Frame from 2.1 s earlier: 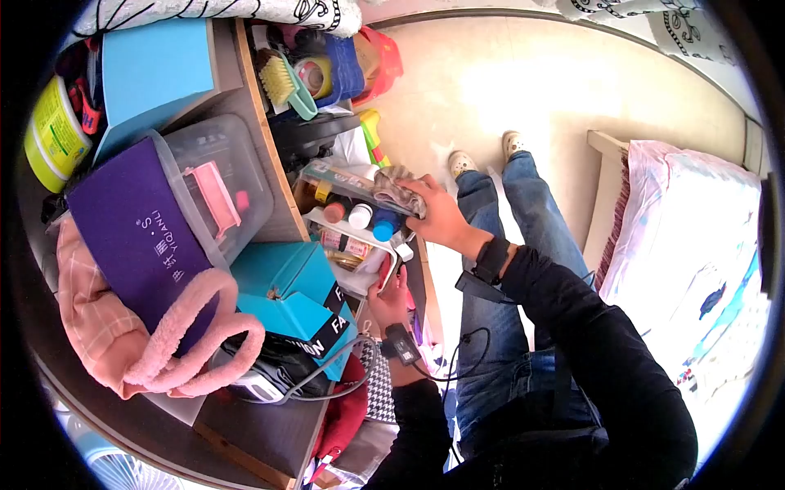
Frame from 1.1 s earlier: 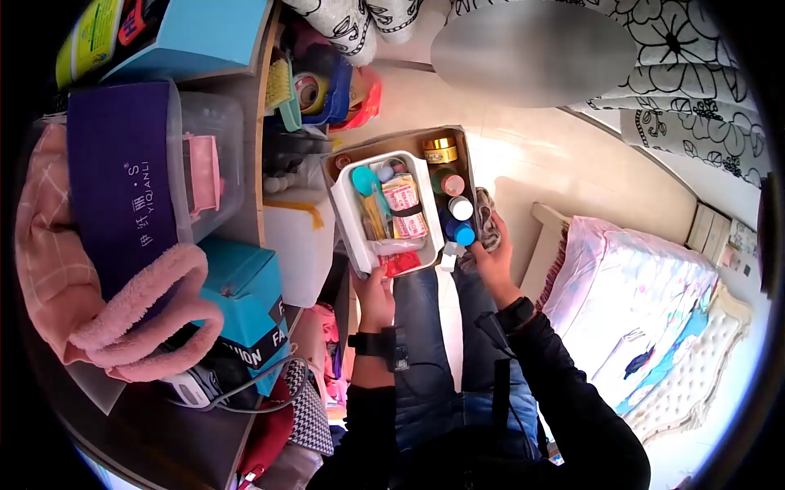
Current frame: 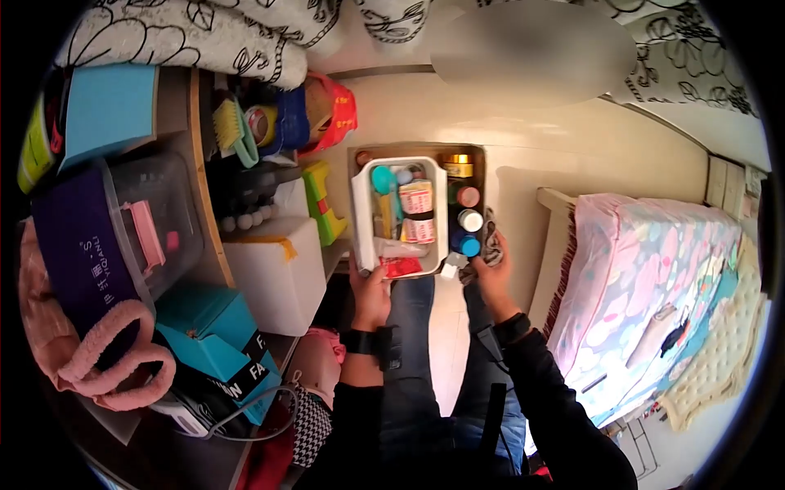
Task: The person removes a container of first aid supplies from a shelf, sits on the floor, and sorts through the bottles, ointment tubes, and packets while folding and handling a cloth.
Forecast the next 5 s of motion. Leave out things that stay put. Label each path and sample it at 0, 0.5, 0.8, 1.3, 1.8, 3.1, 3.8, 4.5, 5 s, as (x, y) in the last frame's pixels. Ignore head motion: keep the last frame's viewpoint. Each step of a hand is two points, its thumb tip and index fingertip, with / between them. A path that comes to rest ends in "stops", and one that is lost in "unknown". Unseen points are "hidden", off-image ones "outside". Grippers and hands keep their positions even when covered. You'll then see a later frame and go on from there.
cardboard box with white medicine tub: (416, 209) (460, 229) (466, 225) (444, 175) (470, 124) (492, 147) stops
gray striped cloth: (489, 239) (520, 255) (558, 283) (594, 291) (522, 132) (528, 152) (530, 151) (522, 144) (526, 145)
dark bottle with white cap: (467, 220) (503, 237) (503, 231) (478, 180) (492, 123) (497, 142) stops
blue bottle with blue cap: (465, 244) (500, 259) (501, 251) (475, 202) (493, 136) (496, 152) stops
gold stick sachets: (384, 216) (434, 236) (434, 238) (414, 184) (452, 126) hidden (462, 141) stops
banded bundle of pink and white packets: (417, 213) (461, 233) (460, 233) (437, 179) (467, 124) hidden (476, 141) stops
left hand: (384, 270)/(361, 247) (432, 284)/(417, 260) (440, 284)/(431, 264) (413, 227)/(413, 217) (454, 152)/(448, 141) (495, 172)/(507, 168) (478, 245)/(492, 236) (457, 244)/(466, 231) (491, 241)/(507, 228)
right hand: (474, 257)/(489, 229) (509, 270)/(522, 247) (558, 298)/(567, 278) (595, 283)/(602, 279) (525, 129)/(530, 125) (531, 149)/(535, 143) (533, 150)/(537, 144) (527, 143)/(531, 138) (529, 146)/(532, 140)

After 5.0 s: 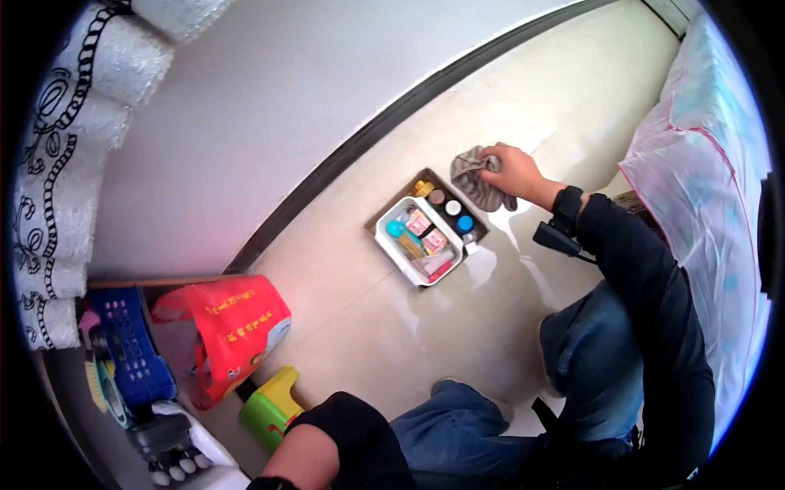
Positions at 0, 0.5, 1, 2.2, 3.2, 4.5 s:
gray striped cloth: (480, 178) (478, 180) (475, 181) (501, 209) (498, 216) (484, 205)
dark bottle with white cap: (451, 209) (451, 209) (451, 209) (451, 209) (486, 259) (483, 243)
left hand: outside (296, 458)/(280, 425) (158, 244)/(160, 213) (426, 287)/(413, 271) (487, 270)/(481, 253) (498, 248)/(485, 224)
right hand: (484, 174)/(482, 160) (480, 173)/(480, 159) (477, 179)/(474, 166) (507, 205)/(501, 190) (504, 205)/(498, 192) (492, 207)/(487, 178)

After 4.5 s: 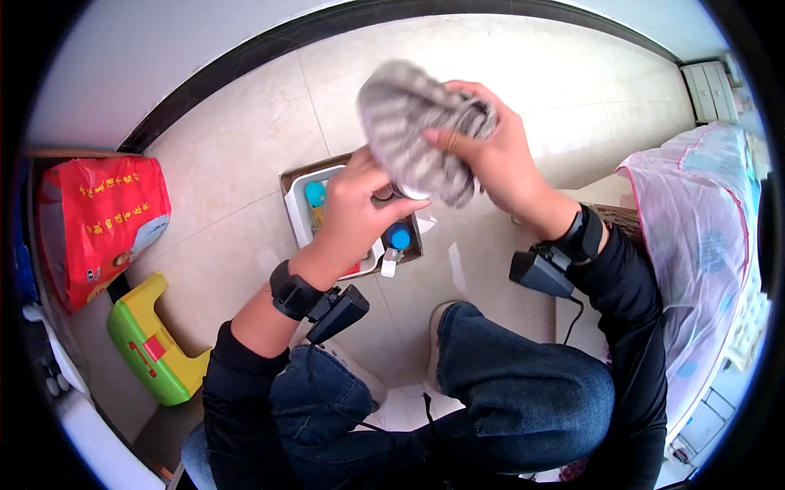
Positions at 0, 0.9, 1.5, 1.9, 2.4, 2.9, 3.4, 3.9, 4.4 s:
gray striped cloth: (420, 130) (437, 154) (440, 152) (444, 161) (454, 144) (448, 150) (447, 151) (442, 161) (432, 176)
dark bottle with white cap: (400, 189) (381, 149) (393, 145) (394, 164) (389, 222) (389, 219) stops
blue bottle with blue cap: (399, 238) (399, 238) (399, 238) (399, 238) (399, 238) (399, 238) (399, 238) (401, 237) (394, 196)
left hand: (418, 201)/(412, 160) (347, 129)/(363, 117) (389, 162)/(385, 121) (392, 183)/(388, 157) (393, 234)/(390, 210) (390, 233)/(389, 210) (401, 235)/(397, 219) (407, 247)/(400, 233) (402, 196)/(385, 184)
right hand: (430, 136)/(439, 97) (452, 174)/(421, 131) (432, 148)/(405, 144) (429, 159)/(425, 141) (444, 145)/(450, 124) (439, 152)/(443, 130) (436, 153)/(438, 132) (430, 163)/(431, 142) (444, 186)/(423, 147)

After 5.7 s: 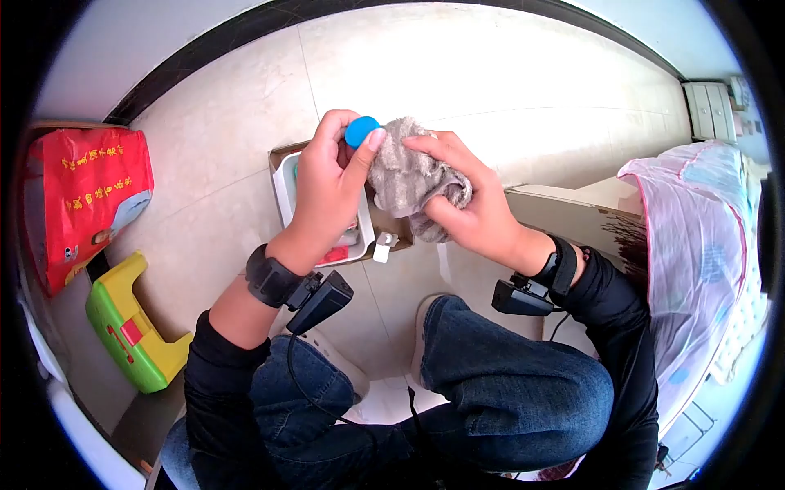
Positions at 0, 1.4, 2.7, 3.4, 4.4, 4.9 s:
gray striped cloth: (415, 178) (449, 144) (444, 147) (428, 156) (437, 137) (431, 146)
blue bottle with blue cap: (365, 140) (399, 140) (385, 180) (413, 197) (390, 222) (390, 223)
left hand: (377, 134)/(370, 132) (415, 175)/(397, 102) (391, 197)/(397, 159) (413, 207)/(421, 173) (395, 239)/(395, 209) (391, 238)/(393, 220)
right hand: (433, 201)/(405, 150) (441, 144)/(419, 126) (429, 154)/(425, 128) (438, 153)/(441, 115) (445, 141)/(448, 103) (440, 152)/(440, 111)

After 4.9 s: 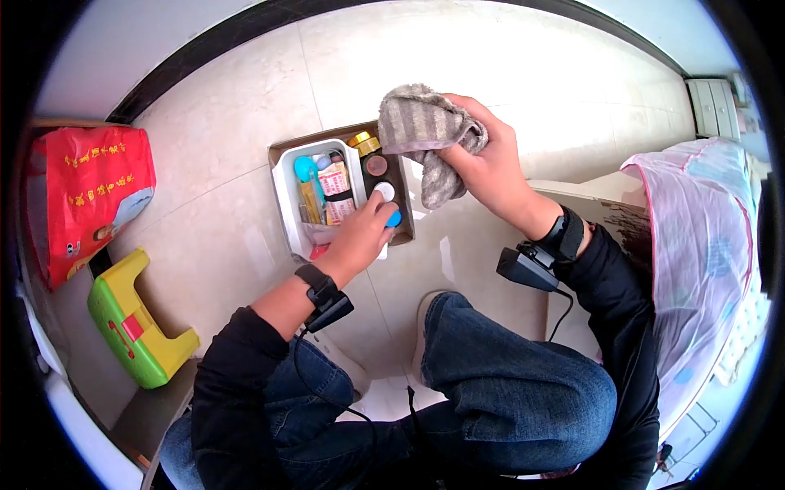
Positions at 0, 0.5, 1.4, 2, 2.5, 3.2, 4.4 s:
gray striped cloth: (428, 136) (419, 145) (415, 103) (419, 55) (381, 189) (407, 202) (458, 199)
gold stick sachets: (310, 203) (310, 203) (308, 213) (290, 203) (321, 226) (285, 212) (288, 229)
left hand: (391, 232)/(393, 214) (258, 190)/(268, 187) (313, 199)/(309, 206) (293, 174)/(284, 181) (304, 195)/(303, 216) (270, 162)/(286, 179) (273, 177)/(284, 193)
right hand: (437, 142)/(437, 101) (425, 147)/(421, 113) (419, 97)/(415, 65) (417, 47)/(418, 26) (387, 175)/(373, 146) (407, 192)/(401, 162) (434, 146)/(427, 162)

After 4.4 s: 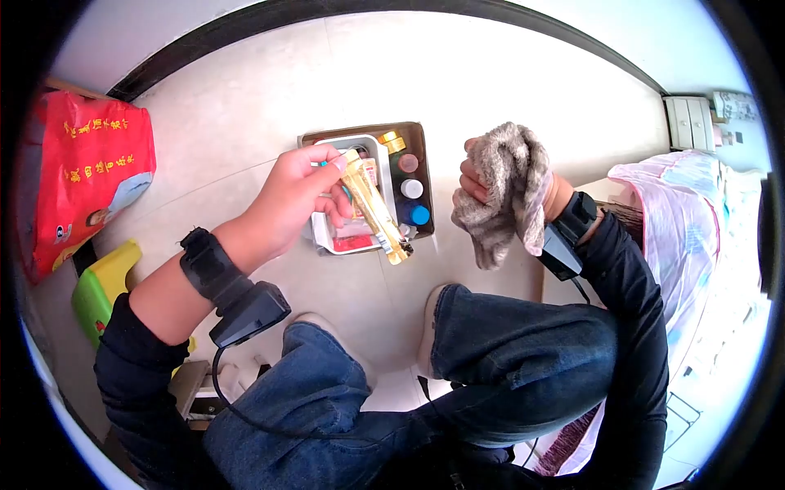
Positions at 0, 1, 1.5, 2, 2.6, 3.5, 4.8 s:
gray striped cloth: (504, 192) (487, 184) (485, 187) (478, 180) (488, 179) (489, 184) (442, 164)
gold stick sachets: (374, 207) (312, 152) (327, 187) (339, 198) hidden hidden (368, 202)
banded bundle of pink and white packets: (355, 224) (355, 224) (355, 224) (355, 224) (386, 181) (394, 196) (496, 159)
left hand: (344, 158)/(351, 176) (293, 123)/(295, 135) (316, 170)/(314, 176) (337, 183)/(331, 179) (365, 202)/(357, 158) (349, 189)/(356, 162) (384, 170)/(397, 145)
right hand: (486, 148)/(479, 160) (493, 140)/(459, 141) (490, 157)/(454, 149) (483, 136)/(452, 144) (497, 145)/(465, 142) (503, 162)/(463, 147) (461, 179)/(438, 154)

